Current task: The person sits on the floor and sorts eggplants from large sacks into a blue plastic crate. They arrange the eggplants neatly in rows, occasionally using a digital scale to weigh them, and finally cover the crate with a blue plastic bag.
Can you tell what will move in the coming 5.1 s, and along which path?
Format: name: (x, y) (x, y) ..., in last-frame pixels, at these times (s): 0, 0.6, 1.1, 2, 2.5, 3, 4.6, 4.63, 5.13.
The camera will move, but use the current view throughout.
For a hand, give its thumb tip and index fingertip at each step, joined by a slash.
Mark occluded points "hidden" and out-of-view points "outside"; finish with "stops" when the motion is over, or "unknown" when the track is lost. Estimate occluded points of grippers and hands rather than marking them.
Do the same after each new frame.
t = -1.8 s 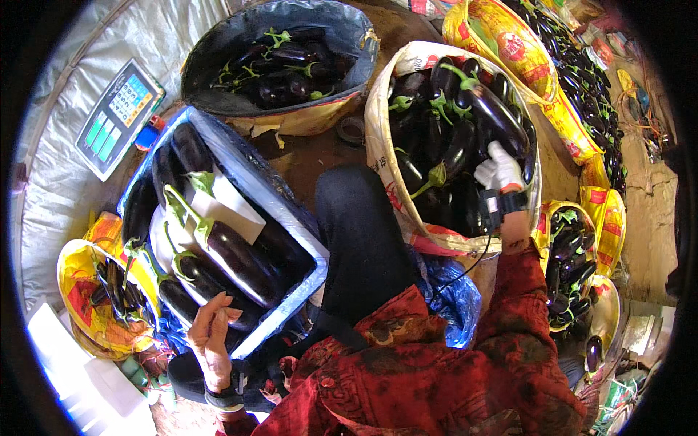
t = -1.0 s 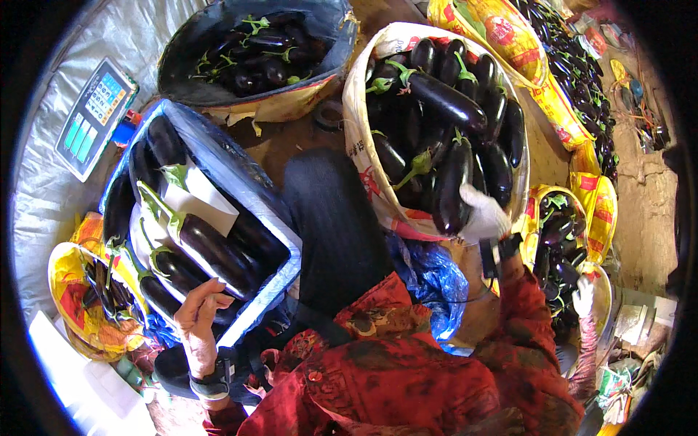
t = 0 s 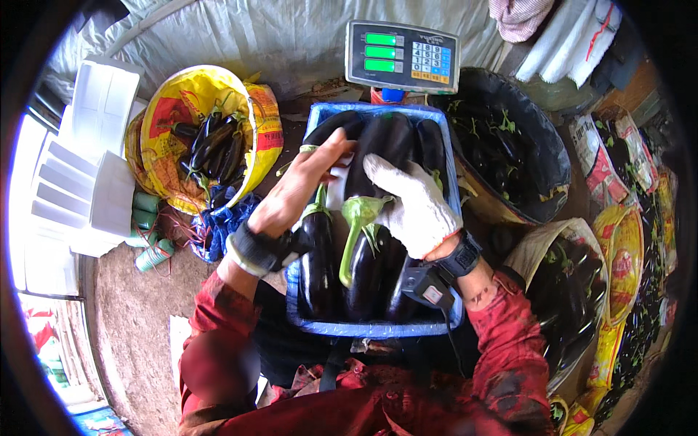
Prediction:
large dark purple eggplant: (377, 163) (366, 130) stops
glossy dark purple eggplant: (518, 307) (518, 307) (518, 307) (518, 307) (518, 307) (510, 312) (444, 268) stops
left hand: (339, 147)/(343, 138) (340, 145)/(314, 136) (330, 156)/(319, 144) (388, 274)/(413, 247) (372, 276)/(399, 248) (373, 278)/(395, 249) (381, 305)/(386, 259) (377, 305)/(380, 260) (395, 307)/(394, 263)
right hand: (378, 169)/(368, 162) (353, 159)/(383, 134) (412, 148)/(416, 128) (463, 294)/(480, 270) (531, 352)/(534, 357) (507, 294)/(515, 289) (516, 234)/(518, 212) (531, 233)/(525, 213) (496, 210)/(492, 194)

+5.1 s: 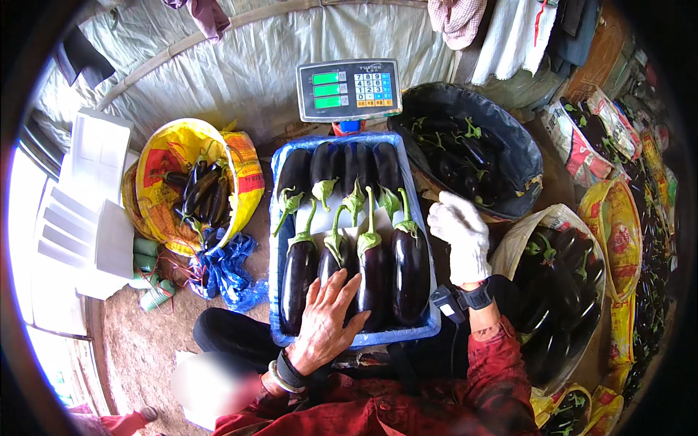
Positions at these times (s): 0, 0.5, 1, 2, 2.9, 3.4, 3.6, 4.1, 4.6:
blue plastic liner bag: (351, 238) (351, 238) (351, 238) (346, 245) (336, 260) (349, 266) (345, 269) (345, 285) (351, 284)
left hand: (365, 315)/(357, 275) (378, 255)/(356, 217) (373, 240)/(359, 225) (282, 289)/(292, 287) (261, 351)/(260, 335) (338, 369)/(345, 358) (371, 371)/(378, 351) (375, 346)/(380, 345) (389, 323)/(405, 325)
right hand: (447, 211)/(444, 197) (394, 252)/(421, 222) (391, 257)/(421, 218) (431, 280)/(424, 269) (450, 311)/(451, 306) (444, 310)/(445, 308) (451, 306)/(453, 311) (439, 327)/(447, 322) (437, 329)/(445, 323)

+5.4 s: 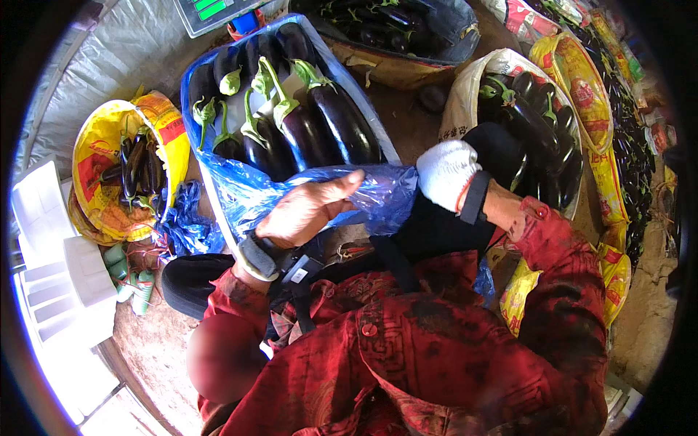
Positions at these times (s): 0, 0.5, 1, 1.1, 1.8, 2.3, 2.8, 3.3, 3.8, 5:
blue plastic liner bag: (289, 169) (254, 116) (284, 119) (285, 125) (283, 120) (274, 119) (270, 81) (276, 76) (245, 98) (269, 131)
left hand: (350, 176)/(368, 180) (114, 106)/(135, 78) (207, 83)/(207, 70) (201, 64)/(211, 65) (194, 151)/(201, 146) (192, 156)/(198, 149) (249, 48)/(250, 10) (223, 73)/(230, 62) (258, 122)/(257, 97) (240, 147)/(253, 133)
right hand: (429, 178)/(436, 179) (400, 75)/(388, 49) (364, 65)/(370, 53) (357, 59)/(362, 48) (367, 113)/(358, 106) (356, 99)/(349, 91) (285, 39)/(271, 42) (358, 26)/outside (231, 69)/(218, 65) outside

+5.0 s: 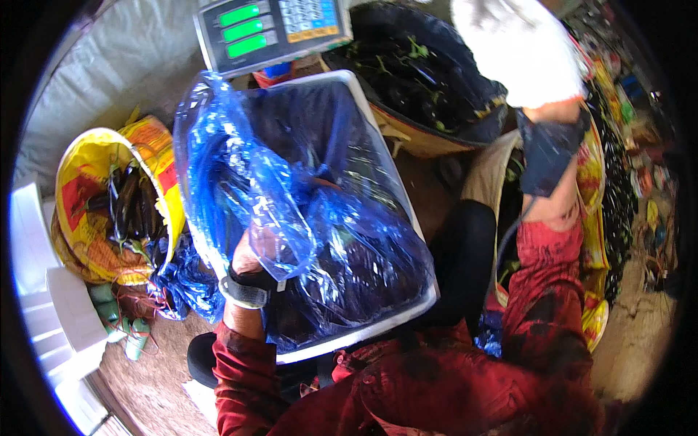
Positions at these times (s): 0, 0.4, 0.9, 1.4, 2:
left hand: (270, 233)/(279, 210) (318, 272)/(349, 203) (475, 349)/(484, 341) (474, 370)/(477, 366) (512, 378)/(501, 387)
right hand: outside (491, 7)/(463, 3) (493, 6)/outside (378, 129)/(366, 106) (380, 56)/(368, 45)

